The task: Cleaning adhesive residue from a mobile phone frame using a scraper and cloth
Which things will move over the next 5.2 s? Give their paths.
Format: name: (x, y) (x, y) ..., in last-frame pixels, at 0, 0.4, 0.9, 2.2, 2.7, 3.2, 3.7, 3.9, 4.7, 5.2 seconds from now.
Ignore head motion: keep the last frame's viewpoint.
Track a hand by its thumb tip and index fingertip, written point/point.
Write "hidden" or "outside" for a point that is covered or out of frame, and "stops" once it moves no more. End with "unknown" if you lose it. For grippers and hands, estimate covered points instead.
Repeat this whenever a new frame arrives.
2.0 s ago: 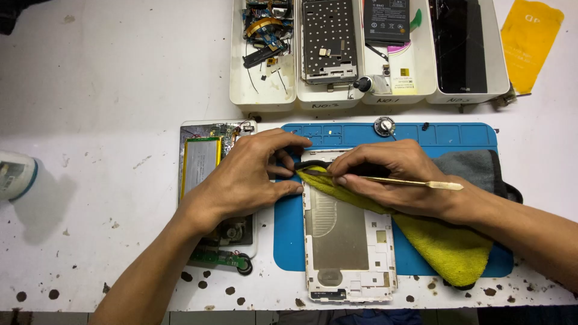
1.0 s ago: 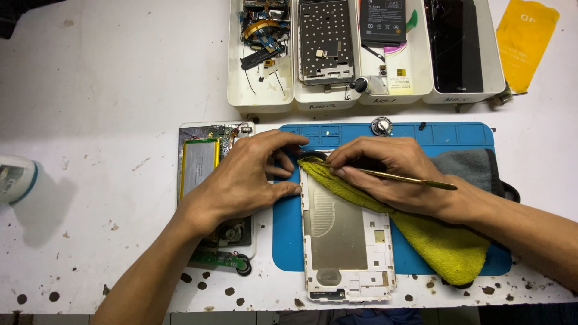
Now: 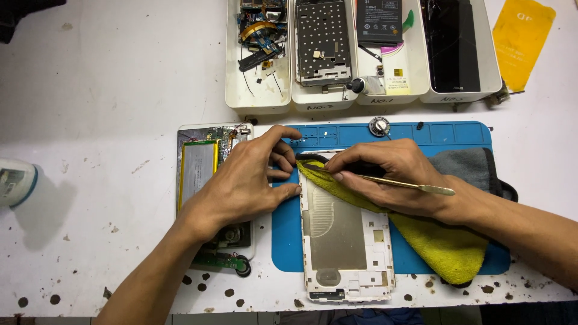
thin gold metal scraper: (384, 181) (385, 188) (384, 187) (382, 186) (386, 191) (388, 191) (390, 192) (392, 196) (392, 196) (387, 193)
left hand: (298, 190)/(301, 137) (299, 191)/(299, 131) (298, 191)/(298, 128) (302, 219)/(317, 132) (303, 220)/(316, 134) stops
right hand: (339, 175)/(331, 172) (336, 170)/(328, 171) (338, 171)/(328, 172) (337, 179)/(328, 171) (340, 188)/(331, 181) (341, 186)/(331, 183) (344, 187)/(333, 185) (344, 192)/(333, 190) (345, 199)/(335, 196) (342, 194)/(331, 189)

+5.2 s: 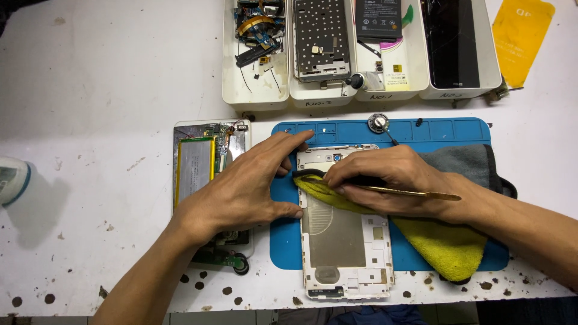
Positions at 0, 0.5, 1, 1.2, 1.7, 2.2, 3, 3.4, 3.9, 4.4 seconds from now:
thin gold metal scraper: (387, 190) (384, 182) (383, 178) (382, 179) (382, 178) (387, 187) (394, 182) (387, 179) (387, 184) (388, 186)
right hand: (341, 191)/(330, 185) (337, 177)/(327, 173) (336, 171)/(328, 166) (336, 169)/(328, 164) (335, 170)/(326, 165) (337, 170)/(330, 166) (342, 170)/(332, 166) (337, 168)/(329, 163) (337, 178)/(327, 174) (338, 179)/(328, 174)

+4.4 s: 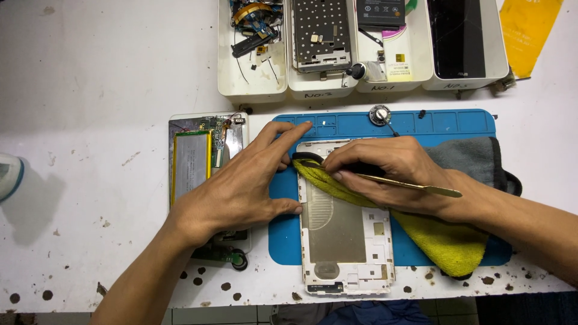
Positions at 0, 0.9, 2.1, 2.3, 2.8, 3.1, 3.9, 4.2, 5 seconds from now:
yellow and grey microfiber cloth: (432, 226) (429, 224) (436, 243) (437, 243) (433, 239) (434, 239) (448, 239) (445, 237) (443, 233)
thin gold metal scraper: (389, 181) (394, 178) (375, 199) (374, 199) (380, 197) (379, 196) (386, 193) (387, 193) (386, 188)
left hand: (301, 213)/(311, 123) (301, 215)/(311, 124) (301, 214)/(306, 122) (303, 214)/(306, 121) (302, 214)/(307, 121) (301, 213)/(311, 122) (306, 211)/(323, 126) (307, 212)/(322, 123) (305, 211)/(315, 119)
right hand: (338, 174)/(327, 168) (344, 163)/(333, 163) (334, 186)/(324, 172) (330, 183)/(322, 172) (329, 183)/(326, 175) (330, 184)/(325, 176) (337, 174)/(328, 163) stops

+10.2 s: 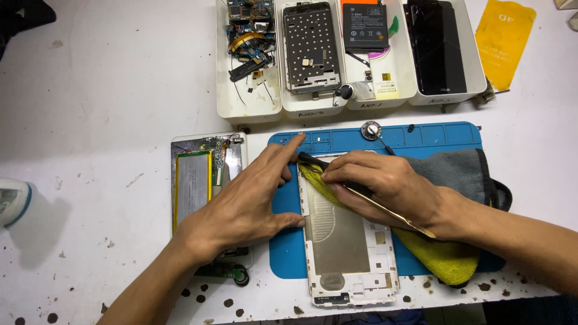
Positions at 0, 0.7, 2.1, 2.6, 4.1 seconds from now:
thin gold metal scraper: (377, 205) (376, 206) (388, 228) (391, 224) (383, 199)
right hand: (330, 186)/(324, 181) (330, 186)/(325, 179) (338, 223)/(331, 218) (343, 225)/(335, 219) (339, 196)/(329, 189)

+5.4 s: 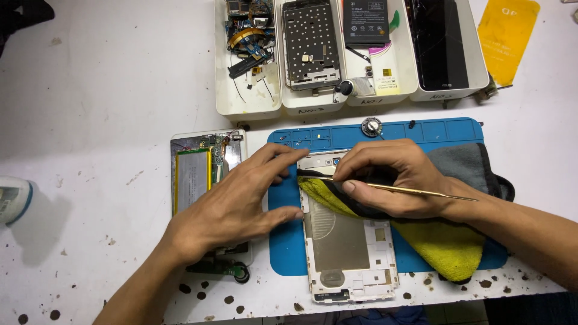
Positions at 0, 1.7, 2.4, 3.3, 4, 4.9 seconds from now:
yellow and grey microfiber cloth: (430, 229) (498, 229) (451, 247) (420, 239) stops
thin gold metal scraper: (396, 189) (542, 188) (390, 186) (326, 179) (317, 176) (318, 178)
left hand: (303, 215)/(310, 151) (441, 240)/(457, 208) (306, 207)/(305, 190) (301, 222)/(301, 163) (305, 224)/(304, 157) (304, 223)/(303, 156)
right hand: (344, 185)/(336, 182) (530, 262)/(526, 233) (396, 199)/(371, 180) (341, 184)/(326, 174) (350, 184)/(323, 174) (349, 184)/(324, 175)

